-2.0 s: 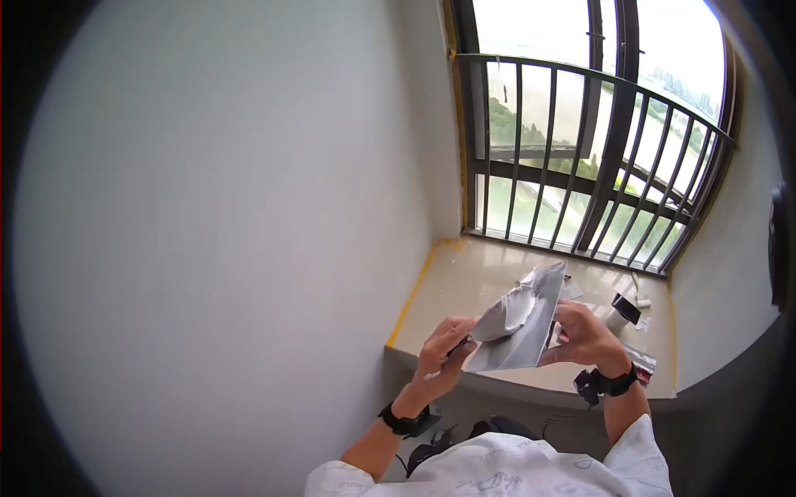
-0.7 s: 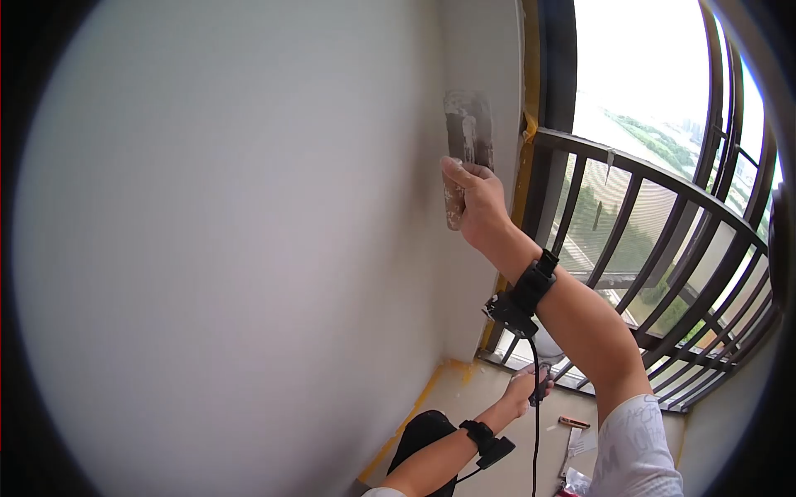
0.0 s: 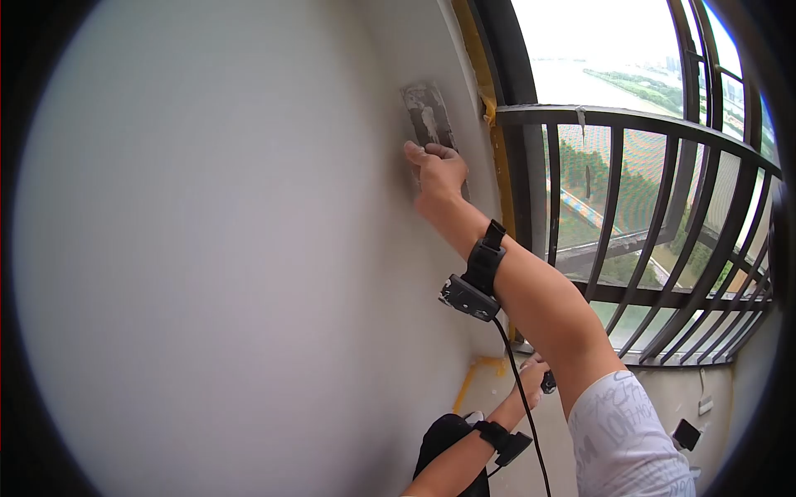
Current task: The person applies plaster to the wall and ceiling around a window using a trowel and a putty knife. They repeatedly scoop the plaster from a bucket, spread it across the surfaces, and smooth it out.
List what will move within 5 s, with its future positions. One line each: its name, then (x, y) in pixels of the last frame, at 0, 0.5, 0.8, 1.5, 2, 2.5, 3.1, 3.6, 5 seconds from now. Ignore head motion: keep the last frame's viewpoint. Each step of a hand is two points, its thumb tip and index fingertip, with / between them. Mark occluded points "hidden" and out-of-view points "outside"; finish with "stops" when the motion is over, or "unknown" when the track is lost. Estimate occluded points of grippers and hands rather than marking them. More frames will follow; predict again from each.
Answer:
rectangular steel plastering trowel: (432, 134) (498, 136) (414, 79) (424, 62) (467, 72) (387, 19) (417, 20) (482, 36) (454, 301)
black-handled putty knife: (547, 373) (566, 356) (562, 351) (556, 344) (572, 346) (548, 340) (553, 339) (565, 361) (554, 435)
left hand: (553, 356)/(556, 350) (563, 371)/(567, 364) (557, 370)/(562, 363) (558, 354)/(562, 350) (565, 364)/(570, 356) (545, 358)/(550, 352) (549, 358)/(556, 352) (559, 381)/(566, 376) (551, 437)/(557, 437)
right hand: (407, 148)/(424, 149) (477, 135)/(477, 144) (385, 81)/(399, 96) (397, 68)/(413, 75) (441, 43)/(453, 56) outside (386, 2)/(404, 8) outside/(474, 24) (445, 307)/(446, 311)

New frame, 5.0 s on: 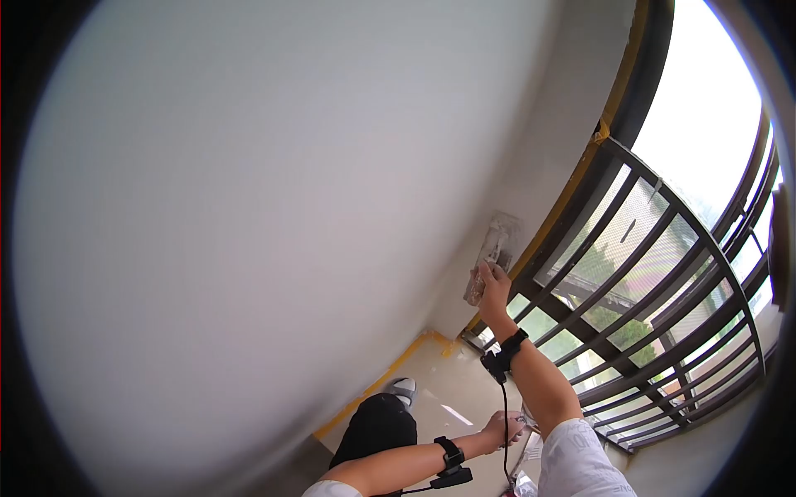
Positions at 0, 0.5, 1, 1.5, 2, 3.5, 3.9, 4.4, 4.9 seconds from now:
rectangular steel plastering trowel: (493, 258) (533, 184) (575, 229) (542, 225) (639, 87) (635, 379) (620, 286) (697, 181) (676, 43)
black-handled putty knife: (526, 424) (516, 429) (538, 400) (556, 383) (553, 373) (645, 329) (598, 269) (638, 187) (637, 168)
left hand: (524, 425)/(527, 427) (527, 413)/(531, 415) (530, 414)/(532, 413) (550, 399)/(552, 398) (548, 387)/(551, 388) (622, 359)/(637, 334) (573, 282)/(592, 262) (601, 175)/(625, 164) (656, 180)/(648, 193)
right hand: (484, 260)/(479, 265) (522, 183)/(518, 183) (560, 244)/(560, 255) (517, 242)/(524, 242) (619, 83)/(628, 102) (617, 415)/(626, 388) (618, 300)/(610, 274) (709, 200)/(701, 177) (682, 39)/(671, 49)

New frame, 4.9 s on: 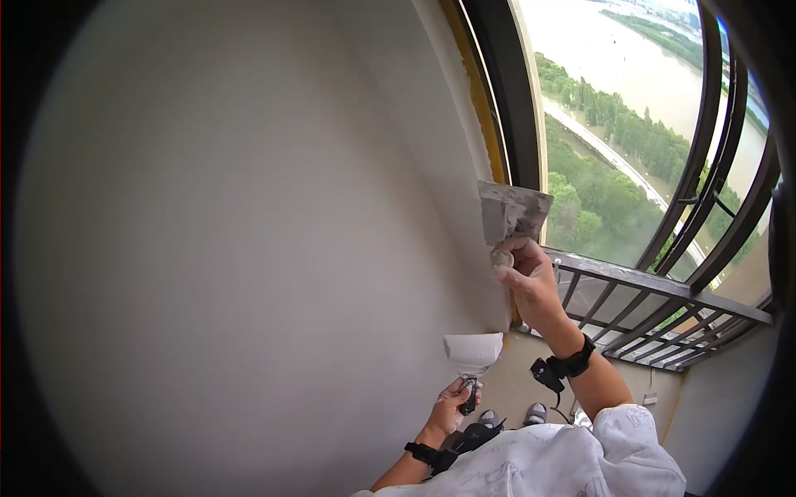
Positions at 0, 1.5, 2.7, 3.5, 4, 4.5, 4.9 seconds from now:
rectangular steel plastering trowel: (514, 226) (511, 199) (515, 145) (401, 66) (478, 80) (385, 47) (430, 167)
black-handled putty knife: (471, 364) (467, 350) (466, 352) (467, 340) (470, 352) stops
left hand: (469, 387)/(477, 380) (464, 374)/(470, 367) (462, 373)/(471, 367) (462, 368)/(470, 359) (461, 374)/(472, 366) stops
right hand: (498, 273)/(501, 250) (488, 212)/(494, 208) (492, 161)/(493, 163) (363, 82)/(385, 81) (482, 90)/(461, 118) (348, 53)/(368, 84) (410, 181)/(417, 190)

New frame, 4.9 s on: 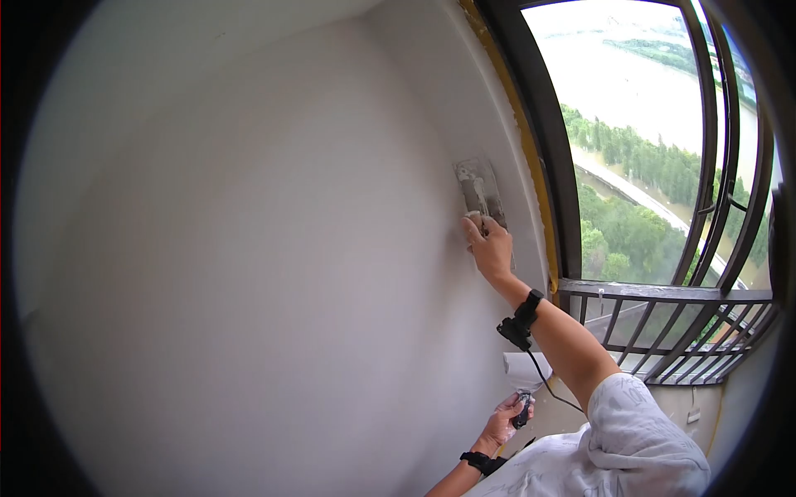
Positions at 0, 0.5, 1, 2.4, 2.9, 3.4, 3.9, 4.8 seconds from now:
rectangular steel plastering trowel: (481, 209) (504, 153) (525, 157) (494, 133) (562, 266) (552, 323) (590, 265) (556, 278)
black-handled putty knife: (526, 380) (531, 390) (530, 381) (547, 353) (542, 361) (545, 361) (538, 312) (530, 358)
left hand: (523, 402)/(530, 395) (523, 411)/(531, 406) (521, 401)/(530, 394) (539, 374)/(547, 368) (536, 381)/(542, 375) (548, 350)/(557, 355) (522, 326)/(534, 323) (513, 370)/(524, 366)
right hand: (467, 221)/(473, 231) (495, 169)/(502, 182) (542, 181)/(545, 164) (500, 127)/(484, 115) (554, 276)/(554, 271) (567, 313)/(570, 298) (599, 264)/(607, 262) (564, 278)/(553, 287)

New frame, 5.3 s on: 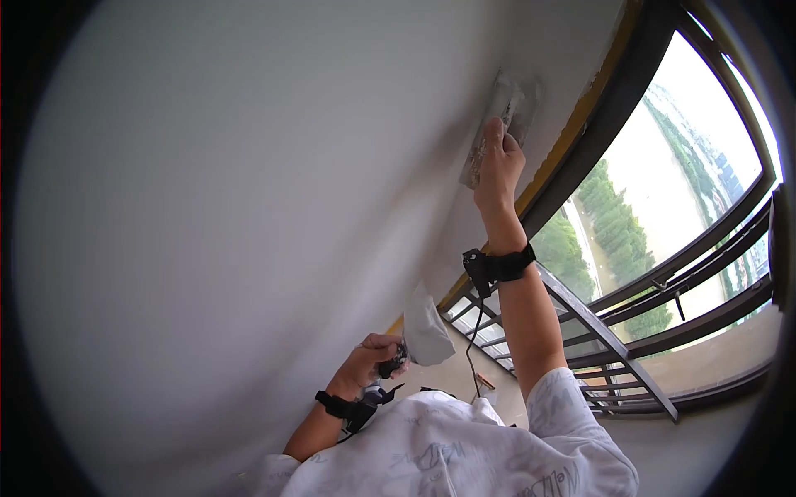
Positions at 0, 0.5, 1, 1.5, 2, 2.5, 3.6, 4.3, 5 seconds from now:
rectangular steel plastering trowel: (501, 129) (468, 220) (439, 267) (448, 294) (469, 271) (496, 231) outside (506, 64) (630, 6)
black-handled putty knife: (420, 337) (420, 345) (398, 360) (391, 371) (417, 355) (419, 345) (424, 347) (422, 344) (437, 336)
left hand: (391, 346)/(410, 346) (392, 349)/(409, 353) (383, 354)/(391, 367) (376, 365)/(384, 373) (398, 353)/(407, 358) (395, 350)/(412, 356) (395, 352)/(414, 356) (395, 352)/(407, 358) (409, 340)/(423, 351)
right hand: (494, 121)/(478, 135) (456, 229)/(451, 234) (428, 273)/(430, 275) (432, 303)/(439, 299) (449, 278)/(456, 273) (469, 244)/(481, 240) outside (503, 30)/(491, 54) (666, 23)/(674, 6)

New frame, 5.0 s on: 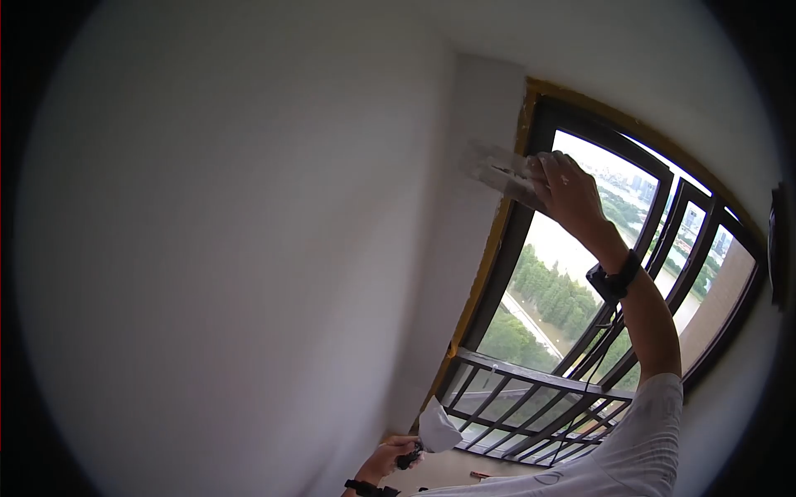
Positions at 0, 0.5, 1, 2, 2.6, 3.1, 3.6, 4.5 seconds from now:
rectangular steel plastering trowel: (512, 176) (499, 79) (526, 155) (509, 228) (482, 329) (514, 364) (508, 382) (498, 413)
black-handled putty knife: (432, 434) (438, 429) (455, 418) (443, 421) (445, 418) (478, 405) (472, 365) (441, 409)
left hand: (412, 442)/(424, 448) (419, 439)/(428, 445) (436, 424)/(450, 428) (430, 430)/(439, 430) (430, 430)/(439, 428) (459, 419)/(468, 419) (465, 392)/(463, 383) (409, 431)/(431, 416)
right hand: (537, 177)/(543, 159) (520, 82)/(510, 63) (510, 137)/(514, 128) (524, 219)/(525, 225) (493, 324)/(498, 323) (537, 359)/(532, 350) (521, 378)/(524, 376) (494, 396)/(472, 404)

